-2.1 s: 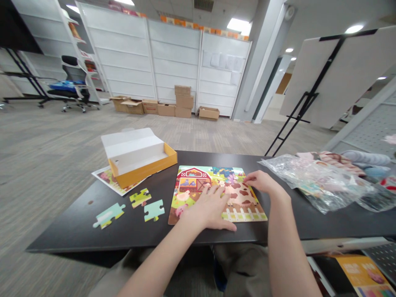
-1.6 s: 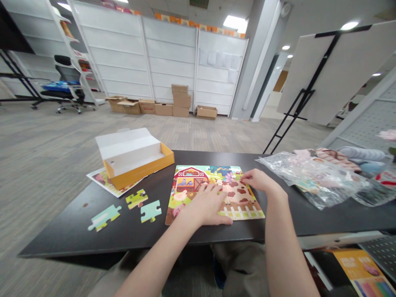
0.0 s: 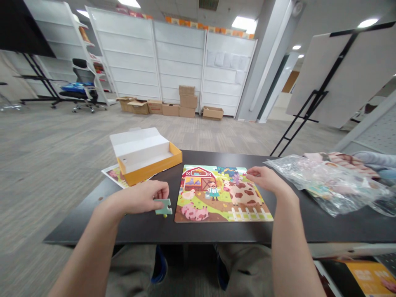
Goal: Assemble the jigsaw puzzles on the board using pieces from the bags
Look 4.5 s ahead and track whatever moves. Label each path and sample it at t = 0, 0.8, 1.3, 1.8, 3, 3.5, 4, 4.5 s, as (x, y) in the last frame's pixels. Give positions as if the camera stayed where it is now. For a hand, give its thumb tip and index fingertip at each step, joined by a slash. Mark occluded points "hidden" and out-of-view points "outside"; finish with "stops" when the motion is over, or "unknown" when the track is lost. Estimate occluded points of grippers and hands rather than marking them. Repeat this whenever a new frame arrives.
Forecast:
small mint-green puzzle piece: (163, 207) (221, 178) (231, 169) (238, 170) (239, 171) hidden hidden hidden
left hand: (164, 207)/(162, 202) (218, 179)/(221, 177) (214, 181)/(214, 178) (213, 180)/(211, 178) (186, 173)/(186, 171) (149, 196)/(151, 186) (148, 199)/(153, 189) (154, 196)/(156, 187)
right hand: (247, 176)/(246, 176) (221, 178)/(220, 176) (235, 166)/(231, 164) (237, 174)/(234, 171) (239, 173)/(237, 172) (238, 167)/(236, 168) (242, 163)/(240, 163) (240, 163)/(239, 164)

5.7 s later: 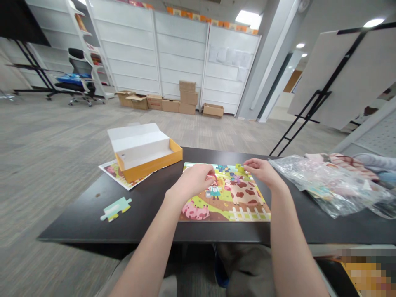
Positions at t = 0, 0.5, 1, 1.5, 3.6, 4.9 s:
yellow-green puzzle piece: (241, 170) (236, 175) (235, 175) (234, 176) hidden hidden
long mint-green and yellow puzzle piece: (116, 209) (116, 209) (116, 209) (116, 209) (127, 215) (224, 166)
left hand: (212, 179)/(213, 178) (208, 179)/(209, 178) (206, 180)/(206, 181) (206, 180)/(205, 180) (124, 209)/(119, 204) (195, 183)/(194, 179)
right hand: (242, 168)/(243, 167) (240, 175)/(238, 172) (240, 176)/(238, 172) (238, 181)/(234, 178) (240, 174)/(238, 173) (230, 163)/(228, 161)

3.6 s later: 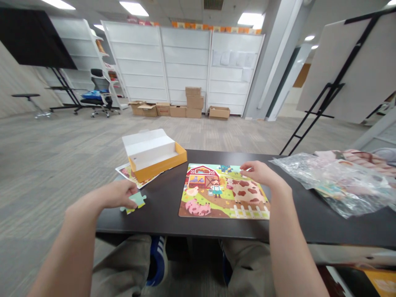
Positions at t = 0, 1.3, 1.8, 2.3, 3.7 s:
long mint-green and yellow puzzle piece: (134, 202) (227, 165) (227, 166) (224, 168) (222, 168)
left hand: (136, 204)/(132, 200) (198, 181)/(197, 178) (198, 183)/(196, 181) stops
right hand: (242, 173)/(240, 172) (232, 163)/(231, 161) (232, 166)/(228, 164) (230, 169)/(225, 167) (227, 168)/(225, 168)

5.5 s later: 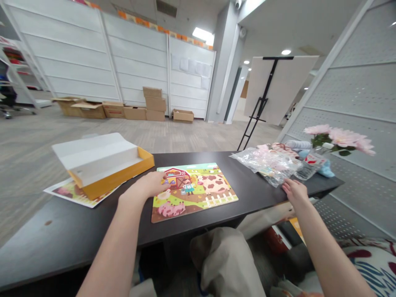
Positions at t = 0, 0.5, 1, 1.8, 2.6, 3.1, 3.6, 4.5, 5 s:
clear plastic bag of puzzle pieces: (273, 167) (283, 165) (309, 161) (183, 148) (156, 139) (152, 146) (173, 165) (179, 176) (182, 178)
empty clear plastic bag: (245, 158) (245, 158) (245, 158) (245, 158) (245, 158) (256, 161) (270, 165) stops
left hand: (169, 185)/(166, 180) (167, 187)/(166, 181) (172, 184)/(171, 180) (168, 152)/(168, 150) (139, 145)/(148, 139) (134, 147)/(144, 142) (148, 159)/(156, 157) (171, 163)/(170, 160) (176, 165)/(174, 162)

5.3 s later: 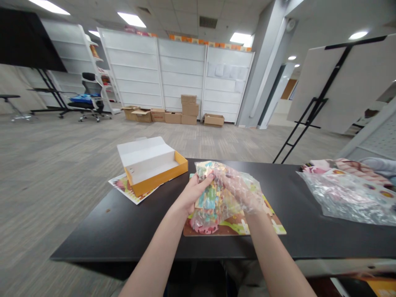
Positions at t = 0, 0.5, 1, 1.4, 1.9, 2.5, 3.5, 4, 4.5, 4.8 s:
clear plastic bag of puzzle pieces: (220, 193) (224, 188) (226, 191) (220, 189) (221, 191) (195, 174) (199, 175) (216, 190) (221, 191) (224, 191)
handful of yellow and multicolored puzzle pieces: hidden hidden hidden hidden (230, 185) (242, 179) (230, 201) hidden hidden hidden
left hand: (216, 176)/(213, 172) (214, 170)/(212, 167) (220, 180)/(216, 172) (212, 177)/(207, 170) (217, 179)/(210, 170) (187, 165)/(188, 162) (191, 165)/(191, 161) (210, 173)/(207, 170) (216, 176)/(212, 172) (216, 175)/(213, 172)
right hand: (218, 180)/(212, 172) (234, 169)/(227, 170) (229, 192)/(226, 176) (231, 173)/(228, 167) (228, 175)/(224, 169) (238, 178)/(241, 175) (228, 195)/(234, 192) (225, 194)/(222, 186) (220, 189)/(220, 179) (216, 199)/(209, 190)

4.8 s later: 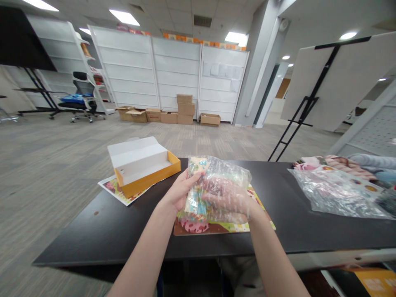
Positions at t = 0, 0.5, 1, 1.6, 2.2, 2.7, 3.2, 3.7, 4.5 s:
clear plastic bag of puzzle pieces: (213, 190) (214, 188) (214, 183) (212, 183) (210, 183) (213, 180) (202, 171) (192, 166) (216, 182)
handful of teal and green puzzle pieces: hidden hidden hidden hidden (201, 191) (206, 188) (233, 162) (243, 185) hidden
left hand: (206, 174)/(203, 171) (203, 173)/(200, 169) (200, 171)/(196, 166) (199, 169)/(196, 168) (198, 168)/(194, 167) (200, 168)/(196, 165) (188, 164)/(186, 163) (176, 159)/(179, 158) (203, 170)/(201, 170)

